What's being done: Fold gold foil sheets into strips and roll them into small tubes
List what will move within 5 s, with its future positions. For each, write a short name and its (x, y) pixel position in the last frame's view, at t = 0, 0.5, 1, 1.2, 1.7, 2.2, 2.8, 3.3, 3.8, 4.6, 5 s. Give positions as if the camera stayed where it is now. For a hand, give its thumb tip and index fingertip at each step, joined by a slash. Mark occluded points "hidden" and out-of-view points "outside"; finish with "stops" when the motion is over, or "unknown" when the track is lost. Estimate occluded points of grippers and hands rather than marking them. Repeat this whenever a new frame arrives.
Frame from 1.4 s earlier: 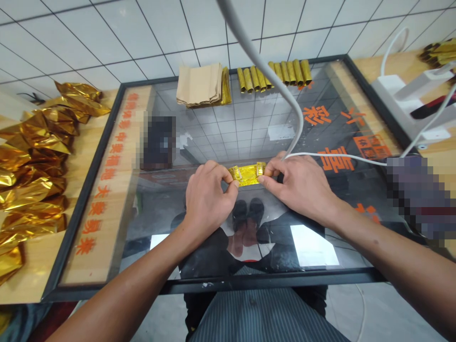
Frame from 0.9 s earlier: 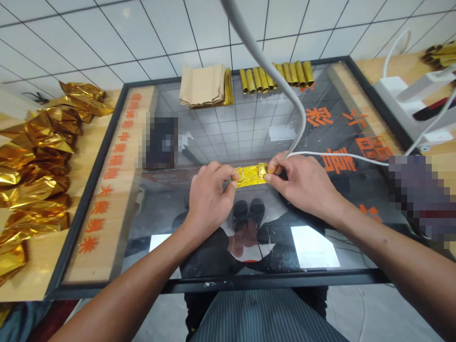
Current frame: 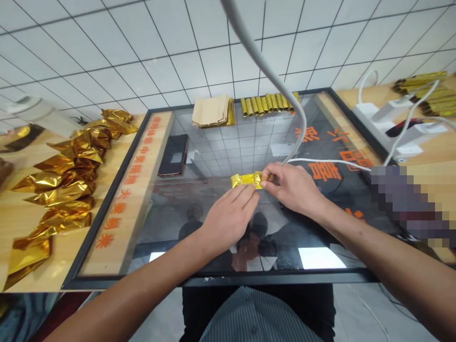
folded gold foil sheet: (247, 181) (248, 180) (249, 181) (248, 181) (250, 183) (249, 185) (249, 187) (246, 195) (245, 198) (241, 196) (245, 196)
left hand: (251, 204)/(259, 197) (256, 214)/(265, 199) (255, 216)/(261, 199) (249, 217)/(254, 201) (235, 202)/(243, 189) (236, 196)/(239, 200) (230, 192)/(234, 196) (222, 186)/(230, 183) (233, 189)/(244, 174) (219, 194)/(223, 195) (222, 192)/(227, 194)
right hand: (264, 181)/(265, 182) (276, 199)/(252, 191) (278, 204)/(254, 191) (279, 206)/(254, 192) (285, 189)/(264, 180) (266, 197)/(263, 197) (259, 204)/(259, 203) (262, 194)/(257, 184) (271, 182)/(264, 181) (254, 182)/(245, 179) (253, 182)/(248, 185)

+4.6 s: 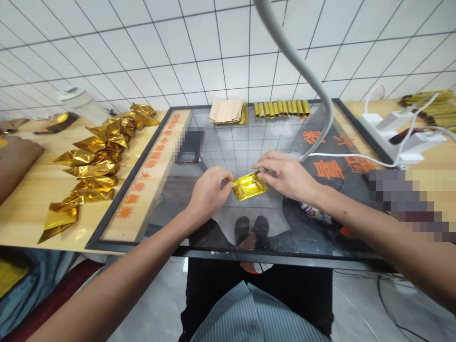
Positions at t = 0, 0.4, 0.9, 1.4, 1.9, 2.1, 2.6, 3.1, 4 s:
left hand: (228, 183)/(232, 184) (232, 181)/(236, 183) (234, 181)/(240, 187) (231, 189)/(239, 193) (240, 188)/(242, 191) (241, 191)/(240, 194) (243, 202)/(246, 193) (248, 223)/(245, 195) (253, 226)/(249, 196)
right hand: (261, 174)/(253, 171) (260, 175)/(256, 178) (264, 178)/(255, 184) (270, 185)/(257, 186) (268, 185)/(258, 185) (267, 187)/(258, 185) (273, 189)/(256, 183) stops

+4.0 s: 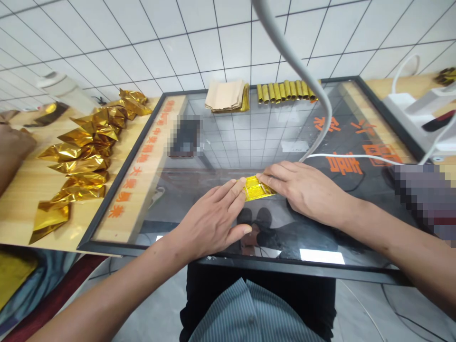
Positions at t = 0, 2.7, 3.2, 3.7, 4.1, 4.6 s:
left hand: (253, 228)/(249, 194) (245, 201)/(243, 200) (243, 199)/(243, 200) (242, 199)/(245, 198) (241, 196)/(241, 200) (242, 197)/(247, 197)

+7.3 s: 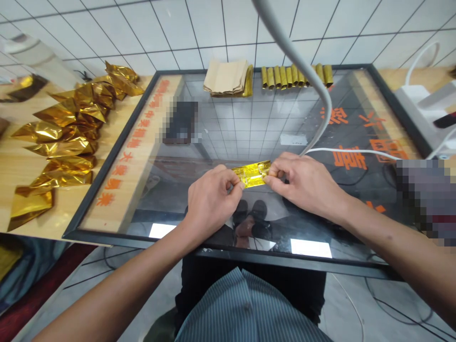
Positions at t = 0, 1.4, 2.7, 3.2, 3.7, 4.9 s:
folded gold foil sheet: (252, 174) (253, 174) (255, 173) (255, 173) (252, 174) (243, 176)
right hand: (269, 177)/(273, 181) (270, 177)/(273, 181) (272, 177)/(273, 181) (270, 177)/(273, 180) (271, 177)/(275, 181) (249, 185)/(250, 189)

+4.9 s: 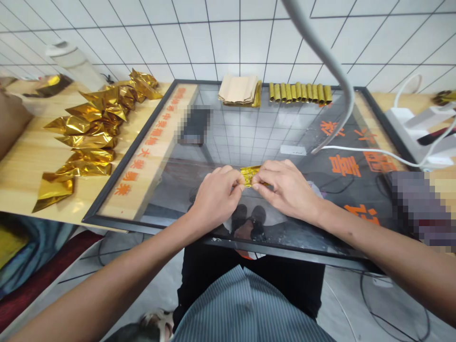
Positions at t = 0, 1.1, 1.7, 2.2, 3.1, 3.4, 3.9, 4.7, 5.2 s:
left hand: (239, 185)/(241, 190) (239, 185)/(240, 191) (238, 186)/(243, 185) (243, 205)/(254, 207) (248, 206)/(255, 209) (248, 205)/(255, 208) (250, 208)/(257, 206) (255, 211)/(261, 206) (257, 212)/(262, 206)
right hand: (256, 183)/(256, 188) (257, 183)/(257, 187) (257, 183)/(258, 186) (258, 183)/(258, 186) (278, 184)/(278, 183) (277, 181)/(278, 186) (276, 179)/(279, 185) (277, 182)/(277, 184) (275, 181)/(276, 187)

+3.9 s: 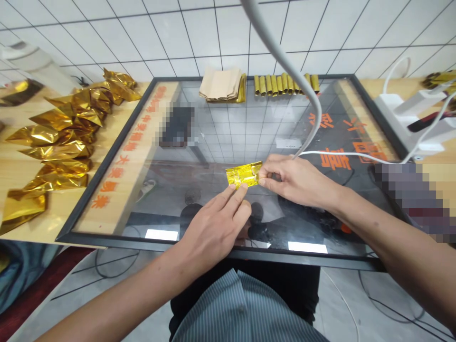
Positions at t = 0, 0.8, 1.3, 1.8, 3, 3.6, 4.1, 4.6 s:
left hand: (237, 212)/(245, 209) (242, 215)/(249, 208) (244, 216)/(250, 208) (244, 215)/(250, 209) (246, 213)/(248, 211) stops

